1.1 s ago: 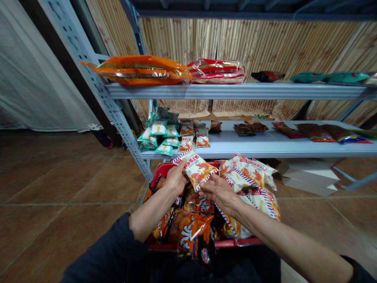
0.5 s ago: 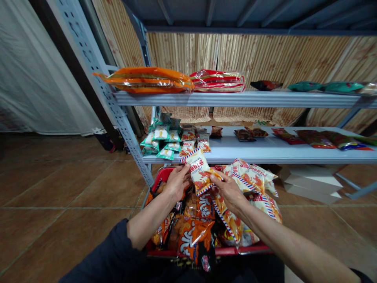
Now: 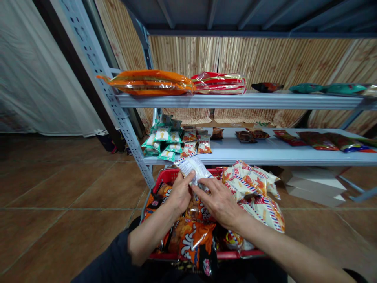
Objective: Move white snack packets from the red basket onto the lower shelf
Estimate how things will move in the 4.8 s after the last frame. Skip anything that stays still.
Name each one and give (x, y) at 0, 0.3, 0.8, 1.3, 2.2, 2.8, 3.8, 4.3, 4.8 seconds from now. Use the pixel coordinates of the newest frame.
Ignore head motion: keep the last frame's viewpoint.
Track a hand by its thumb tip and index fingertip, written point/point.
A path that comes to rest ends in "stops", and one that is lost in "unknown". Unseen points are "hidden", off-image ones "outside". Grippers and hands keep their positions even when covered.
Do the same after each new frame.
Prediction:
white snack packet with striped edges: (194, 170) (197, 180) (197, 186) (198, 187) (201, 177) (201, 178) (191, 169) (192, 165) (197, 165)
left hand: (195, 172)/(192, 165) (195, 178)/(194, 167) (195, 176)/(197, 169) (188, 169)/(192, 171) (195, 188)/(197, 181) (191, 189)/(196, 186) (186, 183)/(189, 177) (194, 186)/(190, 173) (202, 193)/(196, 174)
right hand: (203, 198)/(193, 188) (211, 172)/(211, 158) (206, 166)/(207, 167) (205, 166)/(205, 166) (211, 159)/(212, 160) (210, 158)/(212, 161) (205, 179)/(208, 161) (198, 179)/(199, 164) (199, 175)/(202, 162)

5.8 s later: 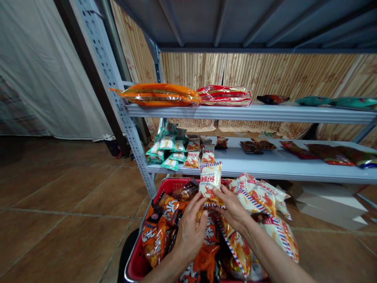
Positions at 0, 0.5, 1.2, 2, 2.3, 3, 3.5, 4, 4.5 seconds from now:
white snack packet with striped edges: (211, 184) (211, 186) (207, 185) (203, 184) (204, 184) (202, 184) (204, 189) (205, 188) (208, 193)
left hand: (205, 212)/(208, 198) (202, 200)/(201, 193) (199, 198)/(202, 197) (202, 190)/(203, 191) (202, 190)/(204, 190) (200, 189)/(203, 187) (202, 195)/(205, 191) (203, 197)/(204, 193) (202, 203)/(203, 194)
right hand: (215, 188)/(212, 184) (217, 190)/(213, 185) (213, 197)/(211, 183) (210, 202)/(212, 196) (207, 203)/(211, 198) (217, 193)/(213, 189) (213, 188)/(209, 183) (213, 188)/(210, 183) (220, 177)/(215, 179)

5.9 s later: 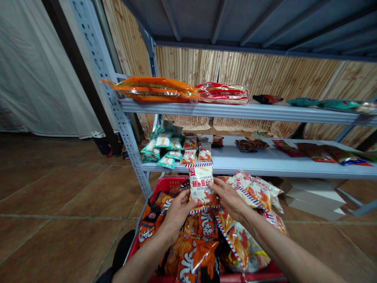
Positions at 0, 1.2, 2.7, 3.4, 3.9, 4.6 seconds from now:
white snack packet with striped edges: (202, 187) (202, 174) (205, 139) (202, 136) stops
left hand: (198, 198)/(198, 190) (200, 186)/(200, 181) (203, 158)/(200, 151) (207, 148)/(207, 142) (205, 149)/(205, 143) (205, 152)/(204, 147)
right hand: (210, 183)/(207, 179) (207, 178)/(206, 174) (208, 139)/(211, 135) (204, 137)/(206, 134) (205, 138)/(208, 135) (202, 139)/(206, 136)

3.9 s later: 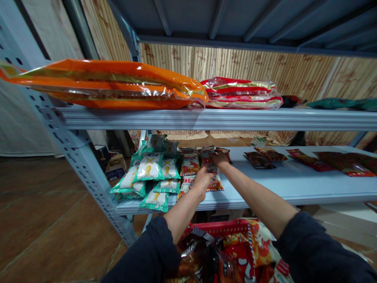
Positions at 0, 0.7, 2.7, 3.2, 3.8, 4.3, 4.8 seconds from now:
left hand: (215, 177)/(214, 166) (215, 182)/(212, 171) (224, 218)/(225, 207) outside outside outside outside
right hand: (211, 156)/(214, 151) (207, 158)/(212, 153) (229, 171)/(228, 167) (283, 251)/(267, 235) outside/(308, 265) outside/(315, 269) outside/(301, 261)

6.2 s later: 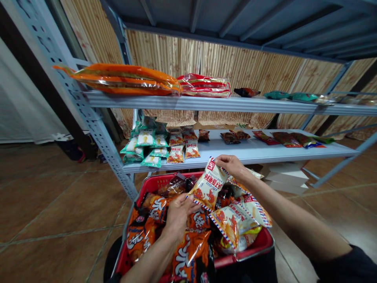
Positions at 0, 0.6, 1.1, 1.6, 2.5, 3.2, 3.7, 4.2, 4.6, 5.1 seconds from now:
white snack packet with striped edges: (210, 184) (207, 186) (195, 186) (196, 187) (192, 182) (190, 182) (193, 182) (194, 182) (195, 179) (195, 175)
left hand: (194, 195)/(196, 197) (198, 195)/(195, 185) (194, 187)/(194, 182) (193, 188)/(193, 183) (184, 180)/(189, 177) (184, 175)/(186, 175) (186, 172)/(188, 174) (187, 171)/(188, 173) (191, 173)/(192, 172) (190, 168)/(190, 170)
right hand: (214, 162)/(216, 165) (206, 162)/(207, 166) (201, 165)/(200, 165) (201, 163)/(201, 166) (200, 190)/(195, 177) (202, 193)/(196, 181) (205, 195)/(198, 183) (206, 196)/(199, 184) (207, 190)/(204, 179) (199, 193)/(203, 192)

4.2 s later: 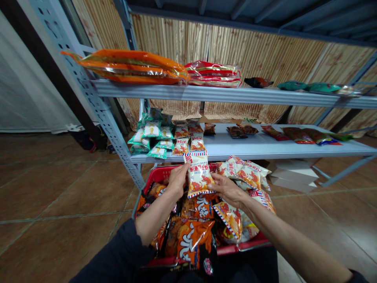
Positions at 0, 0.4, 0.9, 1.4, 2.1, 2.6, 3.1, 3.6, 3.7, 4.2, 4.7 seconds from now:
white snack packet with striped edges: (199, 174) (201, 171) (201, 167) (203, 169) (204, 167) (204, 166) (204, 166) (201, 169) (202, 169) (207, 165) (199, 164)
left hand: (192, 162)/(193, 165) (196, 164)/(197, 164) (195, 160)/(195, 162) (196, 160)/(197, 163) (193, 159)/(198, 161) (193, 159)/(201, 161) (194, 161)/(197, 162) (193, 164)/(196, 164) (194, 164)/(196, 164) (199, 167)/(195, 160) (205, 173)/(198, 161)
right hand: (211, 187)/(204, 175) (212, 182)/(209, 171) (204, 184)/(208, 183) (204, 185)/(205, 185) (205, 188)/(205, 186) (205, 187)/(205, 186) (204, 188)/(203, 187) (215, 178)/(211, 174) (215, 178)/(211, 173) (217, 175)/(215, 169) (204, 189)/(204, 170)

